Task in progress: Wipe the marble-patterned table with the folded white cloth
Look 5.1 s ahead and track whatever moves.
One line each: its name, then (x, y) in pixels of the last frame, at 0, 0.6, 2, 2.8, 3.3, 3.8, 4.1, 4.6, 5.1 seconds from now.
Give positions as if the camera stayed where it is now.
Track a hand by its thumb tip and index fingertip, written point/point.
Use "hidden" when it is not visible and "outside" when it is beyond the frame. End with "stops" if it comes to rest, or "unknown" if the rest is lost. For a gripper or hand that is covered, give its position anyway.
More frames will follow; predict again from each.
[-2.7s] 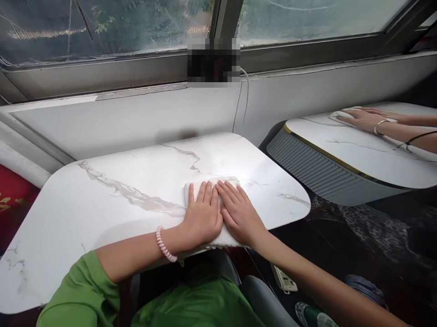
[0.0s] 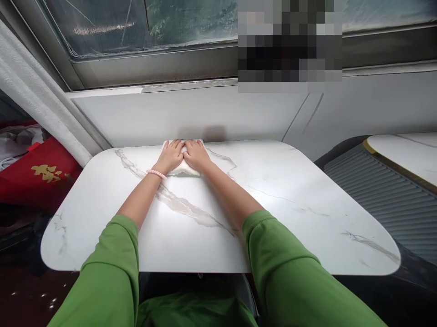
folded white cloth: (183, 158) (185, 193) (155, 161) (152, 187) (135, 230) (129, 202) (127, 170) (113, 189) (68, 240)
left hand: (180, 152)/(184, 144) (182, 185)/(184, 170) (153, 155)/(158, 148) (149, 181)/(153, 167) (136, 224)/(140, 201) (129, 197)/(134, 180) (125, 162)/(131, 154) (111, 181)/(117, 169) (58, 237)/(65, 215)
right hand: (186, 151)/(182, 147) (188, 183)/(184, 168) (158, 154)/(154, 148) (153, 178)/(150, 165) (137, 223)/(136, 199) (129, 195)/(130, 178) (127, 162)/(127, 153) (114, 180)/(115, 166) (58, 237)/(62, 211)

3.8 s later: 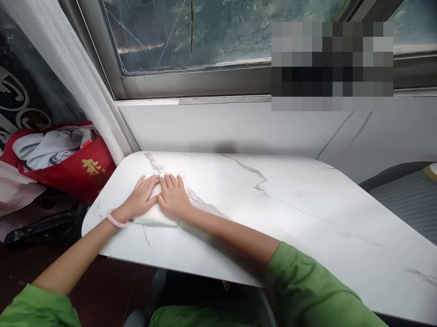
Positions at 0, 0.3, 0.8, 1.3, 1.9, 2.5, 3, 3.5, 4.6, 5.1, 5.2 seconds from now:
folded white cloth: (158, 200) (155, 171) (143, 186) (103, 227) (137, 172) (132, 183) (117, 229) (153, 171) (178, 224) (186, 190) (190, 178)
left hand: (159, 195)/(164, 180) (155, 163)/(160, 156) (142, 179)/(147, 168) (96, 222)/(101, 204) (137, 166)/(140, 160) (130, 177)/(135, 167) (110, 228)/(119, 205) (154, 164)/(160, 157) (176, 218)/(182, 197) (185, 182)/(188, 171) (190, 171)/(193, 162)
right hand: (159, 193)/(160, 178) (157, 163)/(156, 155) (145, 179)/(146, 165) (97, 222)/(100, 200) (138, 165)/(137, 157) (133, 176)/(134, 164) (109, 224)/(113, 205) (155, 162)/(154, 158) (179, 214)/(173, 198) (189, 179)/(183, 171) (193, 168)/(187, 162)

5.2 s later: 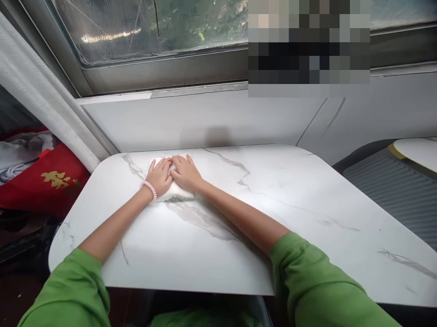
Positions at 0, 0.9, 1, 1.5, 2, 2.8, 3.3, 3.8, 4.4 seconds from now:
folded white cloth: (172, 181) (196, 216) (203, 229) (214, 234) (208, 165) (246, 223) (279, 240) (248, 162) (264, 174)
left hand: (171, 173)/(174, 162) (197, 209)/(194, 188) (206, 224)/(201, 200) (217, 226)/(216, 201) (210, 160)/(213, 150) (250, 217)/(244, 195) (287, 237)/(278, 208) (248, 155)/(248, 146) (268, 169)/(261, 156)
right hand: (173, 170)/(168, 163) (198, 202)/(191, 187) (207, 217)/(197, 199) (217, 219)/(206, 200) (211, 156)/(207, 150) (250, 210)/(234, 194) (283, 225)/(263, 205) (249, 152)/(239, 146) (269, 164)/(255, 157)

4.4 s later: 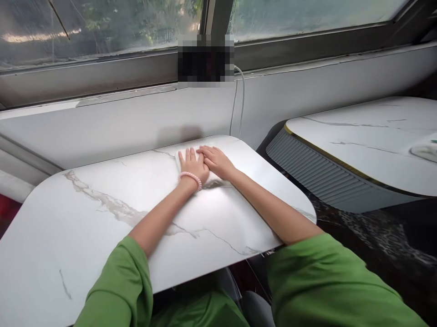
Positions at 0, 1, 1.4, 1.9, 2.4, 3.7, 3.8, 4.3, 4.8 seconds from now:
folded white cloth: (203, 167) (246, 169) (223, 148) (235, 163) (267, 213) (204, 165) (208, 171) (209, 220) (183, 183)
left hand: (204, 163)/(200, 152) (251, 165)/(242, 153) (227, 142)/(224, 135) (239, 160)/(234, 149) (278, 209)/(266, 188) (207, 160)/(204, 149) (210, 167)/(207, 155) (218, 219)/(214, 198) (181, 177)/(183, 164)
right hand: (204, 158)/(195, 154) (246, 158)/(233, 154) (225, 138)/(217, 135) (236, 153)/(226, 149) (271, 201)/(255, 186) (207, 155)/(198, 149) (210, 162)/(200, 155) (216, 211)/(204, 194) (182, 171)/(175, 165)

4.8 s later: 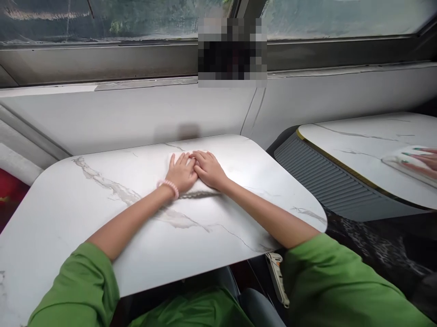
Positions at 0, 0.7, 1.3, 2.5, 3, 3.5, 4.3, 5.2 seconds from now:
folded white cloth: (195, 177) (185, 159) (200, 244) (159, 161) (158, 240) (145, 241) (126, 168) (94, 270)
left hand: (195, 171)/(196, 159) (185, 156)/(186, 147) (204, 244)/(202, 214) (158, 155)/(161, 148) (157, 229)/(162, 208) (140, 232)/(149, 209) (126, 161)/(130, 154) (90, 258)/(102, 229)
right hand: (196, 165)/(187, 159) (187, 151)/(180, 146) (200, 231)/(186, 207) (161, 153)/(156, 144) (159, 226)/(152, 204) (144, 228)/(138, 210) (127, 159)/(123, 154) (92, 259)/(85, 236)

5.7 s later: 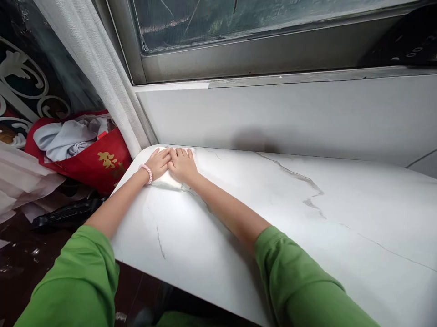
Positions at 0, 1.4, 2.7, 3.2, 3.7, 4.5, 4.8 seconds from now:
folded white cloth: (169, 170) (129, 232) (166, 163) (172, 207) (179, 245) (190, 159) (195, 170)
left hand: (170, 163)/(179, 155) (124, 226)/(135, 204) (168, 157)/(174, 149) (171, 199)/(177, 185) (179, 234)/(187, 214) (192, 153)/(198, 147) (196, 162)/(201, 155)
right hand: (171, 161)/(170, 152) (123, 229)/(126, 205) (169, 152)/(166, 150) (175, 193)/(168, 186) (185, 231)/(174, 211) (194, 149)/(190, 144) (200, 160)/(194, 151)

